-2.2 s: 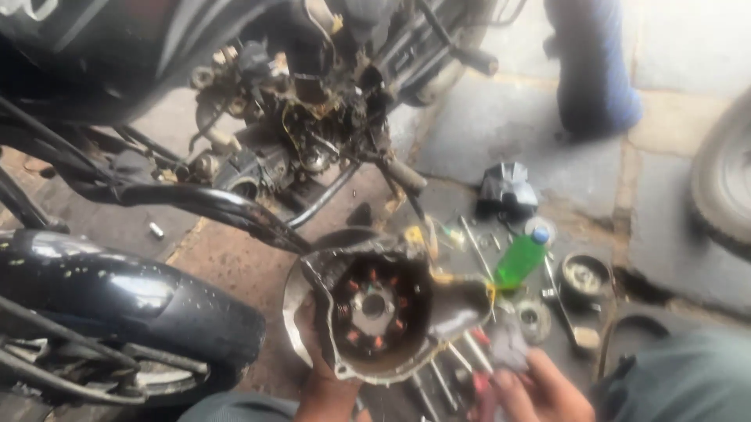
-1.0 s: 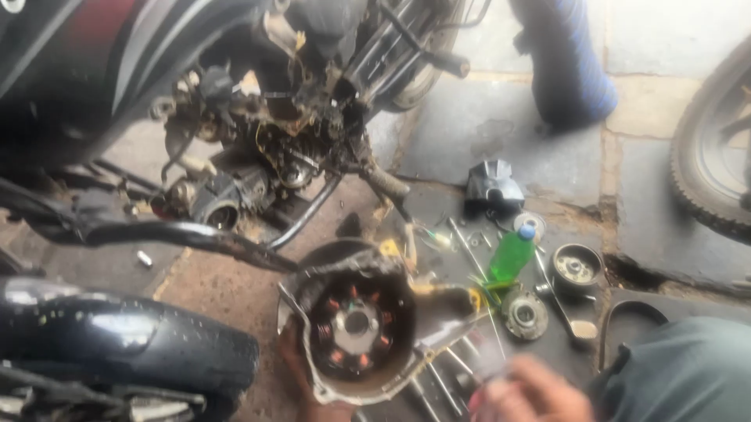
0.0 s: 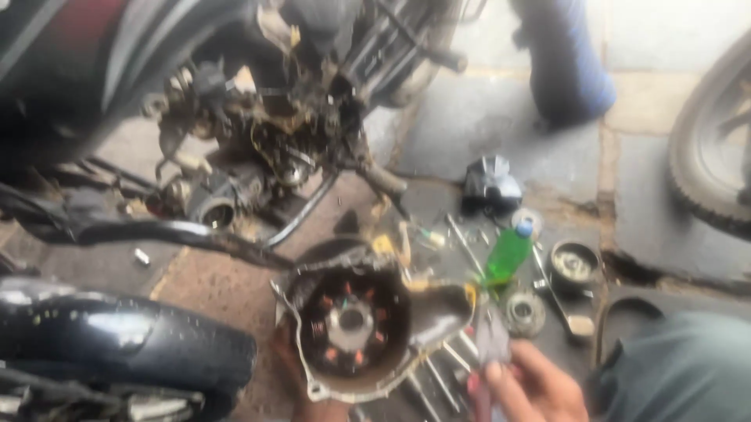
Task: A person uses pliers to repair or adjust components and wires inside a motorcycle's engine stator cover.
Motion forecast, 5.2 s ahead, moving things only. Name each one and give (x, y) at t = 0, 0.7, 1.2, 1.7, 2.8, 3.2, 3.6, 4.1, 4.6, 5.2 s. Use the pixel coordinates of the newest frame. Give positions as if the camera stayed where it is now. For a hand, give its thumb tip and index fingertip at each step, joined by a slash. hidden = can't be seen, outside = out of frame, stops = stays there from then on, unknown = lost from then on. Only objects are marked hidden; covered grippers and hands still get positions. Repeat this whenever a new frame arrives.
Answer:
metal stator cover with copper coils: (365, 324) (377, 327) (374, 338) (373, 335) (383, 317) (378, 328) (374, 335) (372, 335) (370, 345) (373, 325)
red-handled pliers: (493, 366) (494, 378) (484, 392) (491, 384) (455, 385) (468, 392) (458, 404) (456, 405) (471, 412) (526, 365)
left hand: (298, 411)/(342, 389) (296, 318)/(334, 286) (287, 334)/(335, 303) (290, 337)/(332, 313) (300, 322)/(345, 298) (295, 321)/(348, 296) (292, 322)/(343, 296) (290, 325)/(336, 297) (279, 333)/(336, 298) (296, 327)/(334, 313)
right hand: (479, 381)/(480, 354) (488, 384)/(482, 360) (485, 396)/(480, 374) (491, 387)/(479, 365) (471, 398)/(474, 372) (471, 405)/(476, 378) (473, 406)/(472, 390) (470, 406)/(471, 390) (476, 403)/(477, 386) (493, 377)/(487, 368)

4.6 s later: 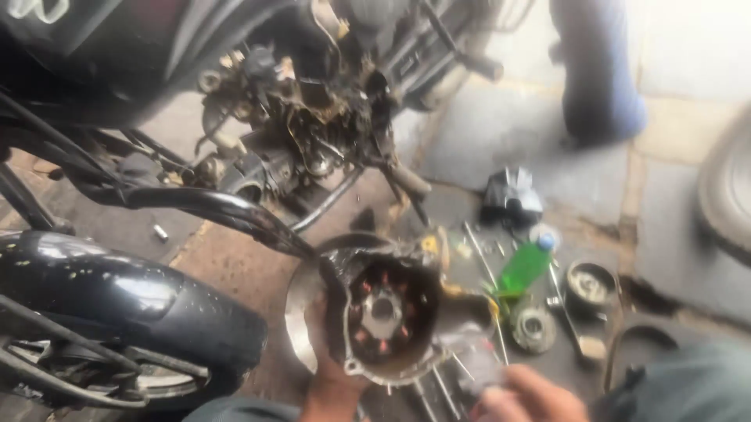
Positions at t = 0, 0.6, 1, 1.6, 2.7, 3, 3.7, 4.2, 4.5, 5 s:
metal stator cover with copper coils: (394, 312) (398, 295) (426, 308) (423, 310) (404, 282) (433, 296) (411, 296) (410, 286) (406, 291) (399, 292)
red-handled pliers: (482, 389) (542, 350) (508, 347) (506, 349) (562, 350) (546, 359) (514, 377) (473, 381) (464, 388) (456, 392)
left hand: (309, 290)/(366, 265) (323, 288)/(361, 279) (365, 300)/(399, 267) (367, 299)/(394, 273) (317, 285)/(383, 262) (344, 300)/(400, 270) (328, 297)/(392, 265) (326, 294)/(384, 266) (323, 300)/(382, 265) (312, 300)/(370, 260)
right hand: (489, 381)/(489, 367) (509, 358)/(502, 350) (478, 341)/(478, 352) (469, 343)/(472, 353) (556, 336)/(530, 355) unknown

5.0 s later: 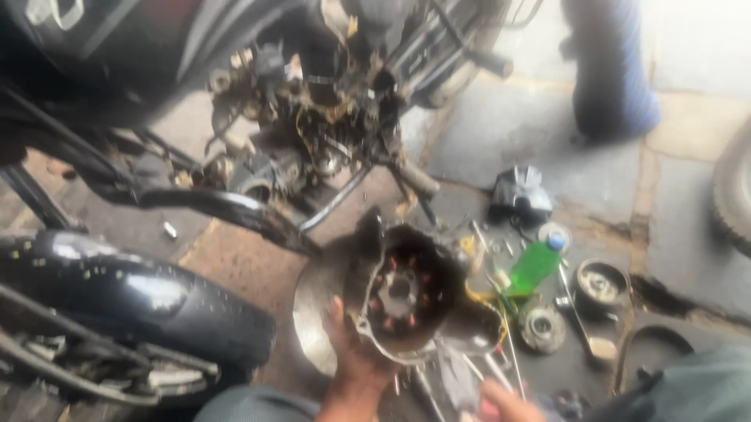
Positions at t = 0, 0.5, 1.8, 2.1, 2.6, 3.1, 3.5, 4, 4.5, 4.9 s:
metal stator cover with copper coils: (418, 293) (420, 287) (425, 283) (421, 287) (424, 285) (409, 294) (431, 283) (416, 287) (411, 285) (406, 289)
red-handled pliers: (468, 397) (471, 396) (484, 365) (511, 369) (472, 377) (457, 391) (479, 374) (493, 388) (477, 372) (508, 385)
left hand: (332, 298)/(388, 260) (334, 293)/(393, 253) (340, 291)/(398, 264) (336, 293)/(393, 265) (337, 297)/(396, 269) (326, 308)/(375, 288) (343, 299)/(392, 273) (330, 300)/(382, 264) (324, 303)/(375, 287) (321, 300)/(373, 269)
right hand: (476, 406)/(483, 391) (487, 404)/(491, 376) (487, 392)/(492, 365) (504, 388)/(500, 359) (484, 391)/(484, 374) (477, 402)/(472, 386) (477, 394)/(477, 373) (488, 393)/(487, 370) (477, 393)/(482, 368) (467, 386)/(471, 371)

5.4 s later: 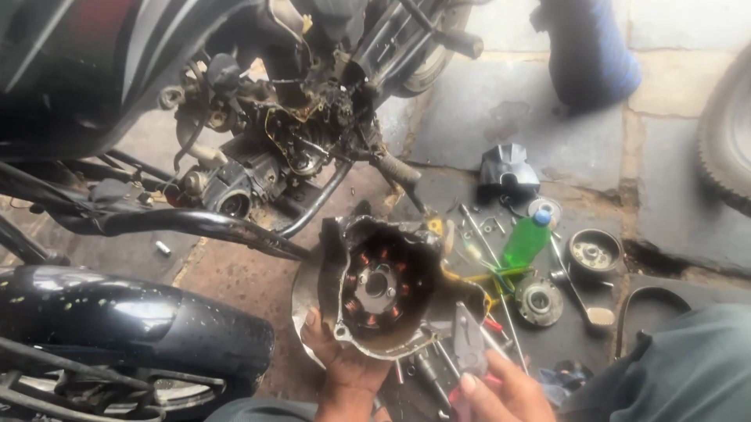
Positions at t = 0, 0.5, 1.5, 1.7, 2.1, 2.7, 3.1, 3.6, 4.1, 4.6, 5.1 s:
metal stator cover with copper coils: (393, 288) (391, 291) (388, 296) (408, 298) (419, 296) (430, 297) (435, 309) (409, 295) (432, 299) (439, 305) (395, 298)
red-handled pliers: (472, 369) (474, 379) (510, 375) (524, 370) (491, 382) (503, 379) (514, 390) (518, 376) (484, 394) (493, 405) (588, 349)
left hand: (309, 310)/(356, 263) (306, 318)/(351, 275) (304, 322)/(346, 278) (330, 320)/(369, 277) (351, 309)/(387, 283) (355, 313)/(394, 286) (359, 325)/(405, 293) (326, 300)/(381, 269) (362, 305)/(404, 299) (366, 309)/(410, 298) (307, 312)/(360, 281)
right hand: (468, 379)/(463, 348) (474, 384)/(483, 358) (489, 389)/(486, 341) (484, 379)/(479, 343) (473, 372)/(472, 345) (481, 381)/(482, 355) (493, 392)/(498, 368) (482, 372)/(476, 358) (471, 383)/(464, 354) (477, 389)/(483, 361) (573, 321)/(561, 326)

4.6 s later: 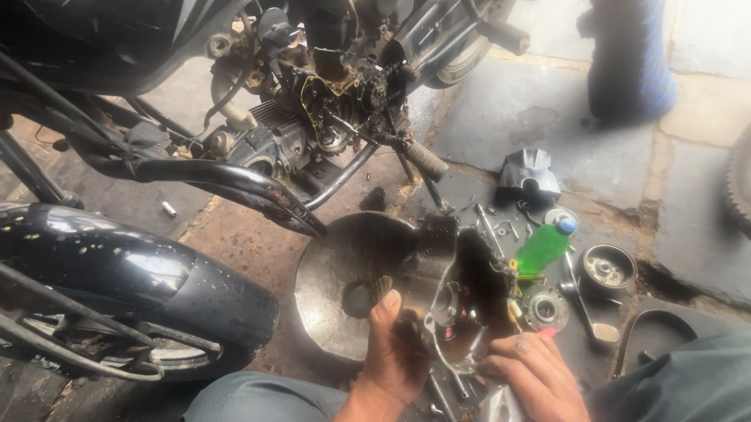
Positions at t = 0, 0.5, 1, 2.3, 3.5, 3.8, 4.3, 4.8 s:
metal stator cover with copper coils: (460, 298) (420, 284) (404, 279) (386, 263) (434, 275) (430, 270) (380, 254) (383, 237)
red-handled pliers: (503, 404) (593, 363) (566, 340) (501, 387) (523, 327) (529, 315) (529, 343) (475, 363)
left hand: (387, 291)/(430, 287) (329, 285)/(385, 262) (314, 289)/(377, 256) (305, 266)/(366, 224) (338, 294)/(414, 249) (390, 317)/(428, 273) (378, 279)/(401, 255) (388, 260)/(409, 245)
right hand: (489, 386)/(497, 360) (583, 334)/(569, 336) (553, 349)/(536, 317) (513, 405)/(499, 388) (472, 368)/(491, 312) (473, 357)/(501, 296) (519, 371)/(509, 348) (476, 381)/(473, 360)

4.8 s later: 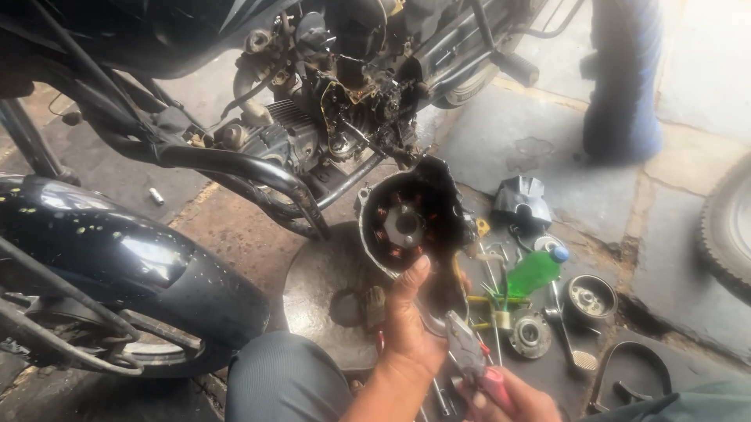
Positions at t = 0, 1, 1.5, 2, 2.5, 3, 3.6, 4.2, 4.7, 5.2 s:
metal stator cover with copper coils: (415, 237) (416, 243) (419, 248) (436, 263) (465, 279) (455, 274) (461, 271) (433, 249) (422, 251) (418, 248)
red-handled pliers: (479, 373) (483, 373) (474, 387) (554, 392) (484, 390) (514, 406) (498, 412) (507, 384) (500, 381) (506, 386)
left hand: (422, 260)/(438, 248) (433, 283)/(440, 272) (435, 286)/(443, 274) (449, 290)/(459, 274) (486, 313)/(472, 280) (469, 300)/(460, 276) (468, 294)/(466, 284) (435, 274)/(443, 265) (435, 278)/(444, 270) (435, 285)/(446, 270)
right hand: (480, 391)/(476, 369) (487, 401)/(486, 386) (485, 410)/(482, 390) outside/(507, 373) (469, 393)/(460, 369) (479, 402)/(475, 371) (484, 402)/(483, 376) (509, 402)/(481, 372) (495, 389)/(491, 362) (489, 394)/(495, 383)

